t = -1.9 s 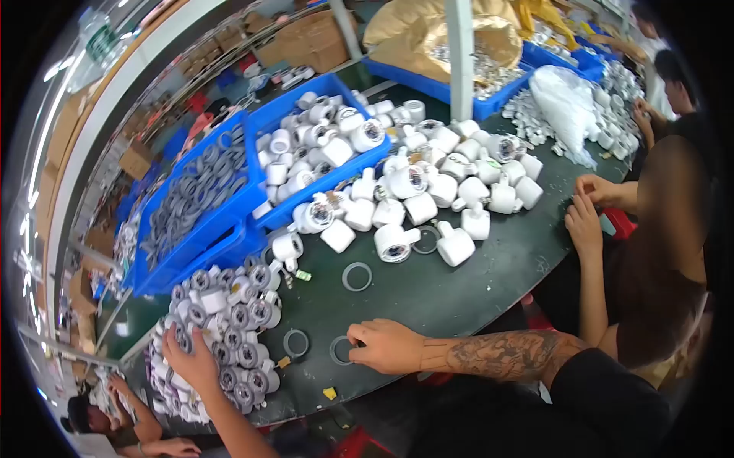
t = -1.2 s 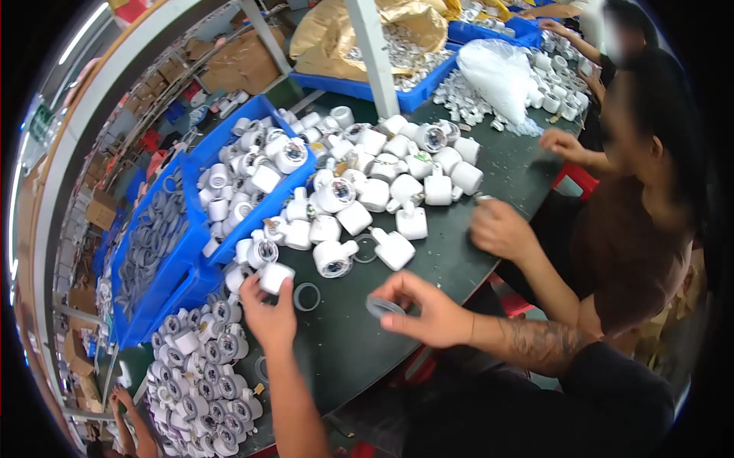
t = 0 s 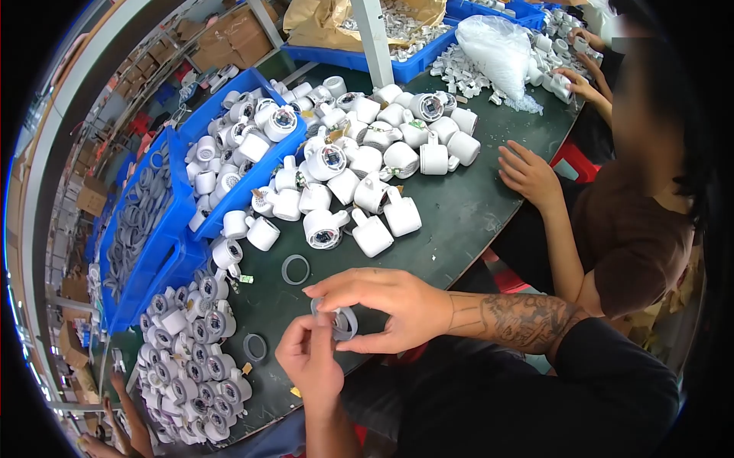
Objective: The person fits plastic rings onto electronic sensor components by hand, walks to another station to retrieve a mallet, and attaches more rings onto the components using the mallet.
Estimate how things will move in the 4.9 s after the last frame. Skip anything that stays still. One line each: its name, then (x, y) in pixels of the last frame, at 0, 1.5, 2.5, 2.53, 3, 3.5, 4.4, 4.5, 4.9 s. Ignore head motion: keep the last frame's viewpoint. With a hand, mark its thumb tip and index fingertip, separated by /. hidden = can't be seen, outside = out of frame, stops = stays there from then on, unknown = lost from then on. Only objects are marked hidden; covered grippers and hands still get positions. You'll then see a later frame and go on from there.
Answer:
grey plastic ring: (334, 319) (331, 318) (332, 320) (333, 320) (334, 323) (335, 324) (192, 379) (189, 380) hidden
white cylindrical sensor: (341, 324) (334, 318) (335, 318) (335, 318) (334, 324) (334, 324) (192, 380) (189, 381) hidden
grey plastic ring: (296, 269) (296, 269) (296, 269) (296, 269) (296, 269) (296, 269) (333, 305) (348, 306) (375, 299)
left hand: (319, 317)/(329, 320) (340, 329)/(322, 305) (337, 334)/(326, 307) (337, 334)/(327, 307) (335, 324)/(307, 297) (339, 328)/(311, 299) (202, 377)/(181, 374) (194, 373)/(169, 372) (321, 242)/(301, 217)
right hand: (348, 348)/(319, 306) (352, 332)/(317, 303) (352, 332)/(318, 307) (352, 333)/(318, 308) (343, 340)/(323, 315) (324, 310)/(337, 305) (348, 319)/(348, 306) (361, 322)/(364, 307) (385, 323)/(385, 301)

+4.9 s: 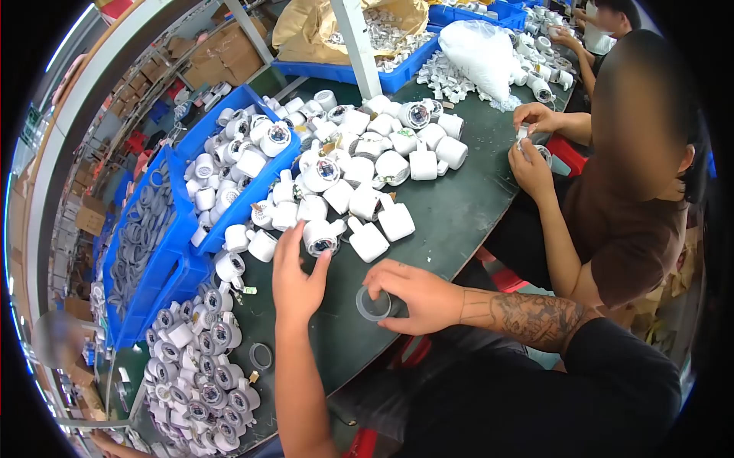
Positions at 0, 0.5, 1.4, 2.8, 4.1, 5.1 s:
grey plastic ring: (374, 302) (345, 281) (342, 323) (336, 339) (244, 366) hidden
white cylindrical sensor: (321, 237) (330, 336) (334, 339) (337, 340) (245, 366) hidden
grey plastic ring: (262, 356) (262, 356) (262, 356) (262, 356) (300, 348) (359, 283)
white cylindrical sensor: (367, 242) (367, 242) (367, 242) (367, 242) (367, 242) (335, 316)
left hand: (320, 250)/(300, 227) (324, 331)/(325, 326) (331, 349)/(315, 322) (337, 344)/(323, 322) (254, 368)/(231, 354) (321, 317)/(314, 303)
right hand: (385, 324)/(383, 302) (361, 305)/(351, 257) (355, 336)/(322, 308) (340, 351)/(321, 331) (321, 350)/(314, 349) (372, 302)/(344, 255)

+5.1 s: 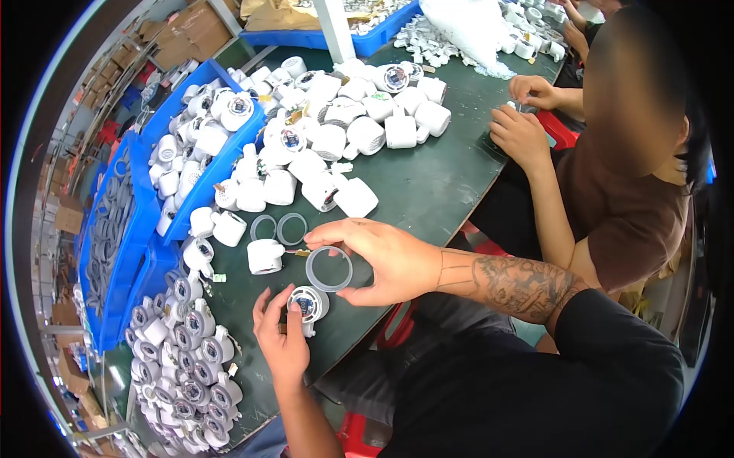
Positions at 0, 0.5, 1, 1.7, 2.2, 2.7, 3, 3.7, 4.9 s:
grey plastic ring: (329, 269) (308, 335) (312, 297) (319, 288) (326, 276) (318, 297) (315, 303) (315, 306) hidden
white cylindrical sensor: (307, 305) (304, 306) (298, 309) (340, 290) (315, 300) (318, 299) (316, 302) (313, 308) hidden
left hand: (293, 306)/(284, 291) (288, 317)/(294, 318) (263, 314)/(274, 283) (354, 308)/(314, 278) (335, 312)/(301, 282) (335, 314)/(308, 285) (332, 319)/(308, 287) (323, 311)/(310, 286) (259, 303)/(224, 278)
right hand: (345, 291)/(309, 240) (323, 347)/(270, 324) (333, 329)/(292, 271) (332, 312)/(308, 264) (338, 302)/(316, 251) (340, 311)/(303, 278) (339, 316)/(300, 289) (333, 321)/(303, 297) (309, 256)/(299, 244)

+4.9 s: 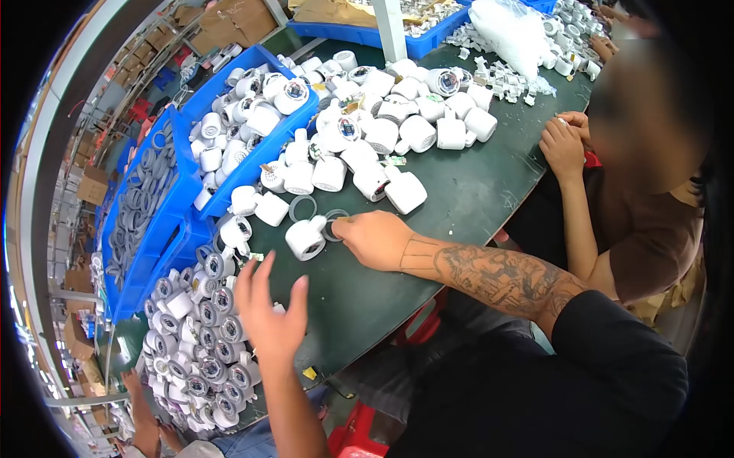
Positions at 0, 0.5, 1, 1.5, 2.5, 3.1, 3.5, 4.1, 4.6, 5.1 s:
grey plastic ring: (335, 224) (339, 235) (342, 270) (351, 278) (340, 289) (336, 292) (335, 297) (340, 295) (300, 347) (275, 354)
white cylindrical sensor: (305, 239) (327, 312) (342, 293) (342, 293) (341, 289) (338, 291) (335, 298) (341, 294) (303, 345) (279, 353)
grey plastic ring: (303, 210) (303, 210) (303, 210) (303, 210) (303, 210) (303, 210) (303, 210) (303, 210) (303, 210) (366, 308)
left hand: (302, 283)/(269, 255) (319, 299)/(317, 298) (310, 288)/(317, 281) (304, 306)/(307, 295) (332, 297)/(331, 280) (333, 297)/(330, 280) (334, 301)/(327, 276) (340, 299)/(316, 269) (320, 353)/(285, 337) (311, 326)/(296, 317)
right hand: (353, 243)/(344, 231) (353, 252)/(350, 242) (372, 290)/(370, 279) (367, 304)/(333, 249) (360, 298)/(329, 273) (356, 302)/(328, 279) (351, 308)/(326, 285) (327, 282)/(345, 278) (306, 259)/(311, 254) (370, 315)/(369, 304)

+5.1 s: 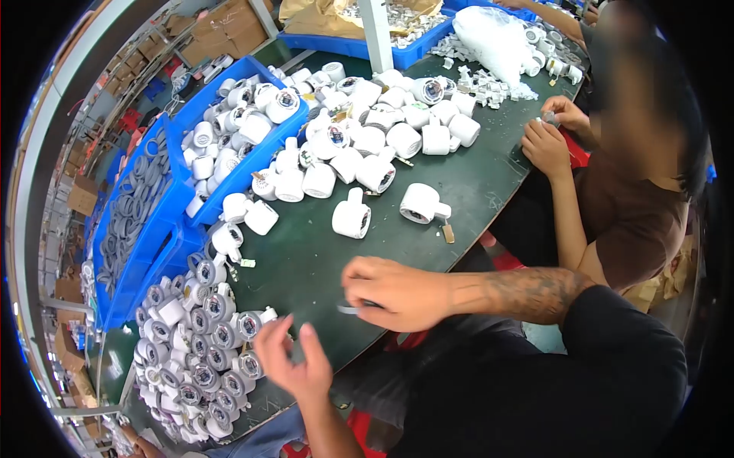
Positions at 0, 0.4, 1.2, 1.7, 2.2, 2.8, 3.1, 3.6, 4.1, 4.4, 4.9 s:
grey plastic ring: (268, 342) (250, 334) stops
white cylindrical sensor: (272, 340) (256, 333) stops
grey plastic ring: (358, 307) (418, 252) (366, 305) (352, 271) (348, 274) (346, 278) (350, 280) (300, 288) (251, 365) stops
white cylindrical sensor: (351, 218) (357, 230) (346, 270) (347, 279) (351, 274) (348, 278) (350, 280) (302, 287) (256, 363) stops
white cylindrical sensor: (420, 203) (420, 203) (420, 203) (420, 203) (420, 203) (420, 203) (420, 203) (420, 203) (356, 233) (352, 230) (353, 236)
left hand: (304, 327)/(289, 318) (345, 227)/(346, 215) (358, 291)/(366, 292) (344, 290)/(332, 262) (345, 290)/(336, 264) (349, 283)/(320, 256) (351, 282)/(320, 254) (311, 289)/(290, 271) (152, 237)/(146, 236) (139, 211)/(114, 205) (139, 208)/(129, 208)
right hand: (363, 314)/(361, 303) (433, 271)/(439, 258) (384, 322)/(347, 276) (372, 285)/(344, 247) (367, 286)/(347, 251) (355, 288)/(344, 261) (342, 264)/(359, 265) (389, 228)/(384, 198) (359, 243)/(348, 211) (354, 238)/(343, 207) (355, 248)/(341, 216)

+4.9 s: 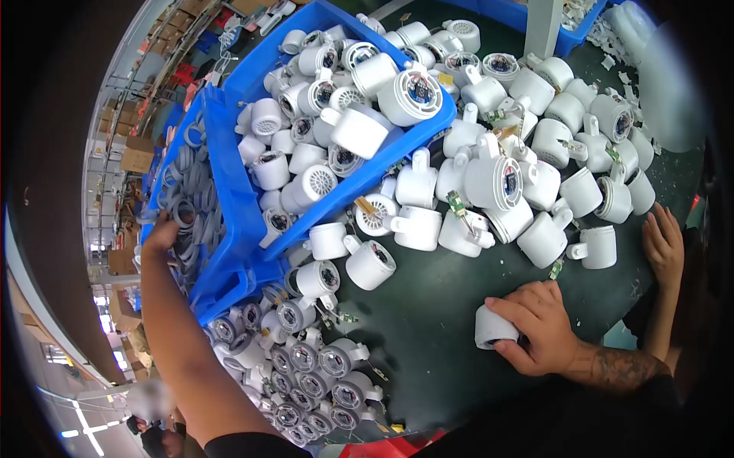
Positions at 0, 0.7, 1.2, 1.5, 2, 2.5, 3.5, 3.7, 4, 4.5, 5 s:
white cylindrical sensor: (497, 326) (495, 327) (497, 329) (500, 331) (525, 325) (522, 321) (526, 329) (524, 328) (538, 332) (541, 360) (501, 392)
bunch of grey plastic rings: hidden (198, 233) (175, 219) (118, 247) (425, 324) (432, 333) stops
bunch of grey plastic rings: hidden hidden hidden hidden hidden hidden (193, 348) (364, 392) (396, 323) (414, 362) (414, 362)
grey plastic ring: hidden hidden hidden hidden hidden hidden hidden hidden (499, 320) (502, 285) (567, 356)
left hand: (189, 213)/(177, 206) (212, 230)/(203, 212) (182, 213)/(174, 208) (105, 231)/(112, 222) (426, 336)/(422, 311) (243, 246)/(213, 192) (180, 345)/(131, 314) (368, 389)/(336, 361) (433, 335)/(401, 285) (519, 393)/(526, 387) (511, 383)/(495, 384)
right hand: (497, 345)/(491, 304) (502, 346)/(500, 308) (500, 347)/(500, 310) (502, 351)/(502, 313) (528, 337)/(531, 301) (526, 330)/(524, 295) (524, 335)/(525, 301) (523, 332)/(526, 297) (534, 337)/(538, 297) (533, 298)/(517, 291) (589, 373)/(570, 368)

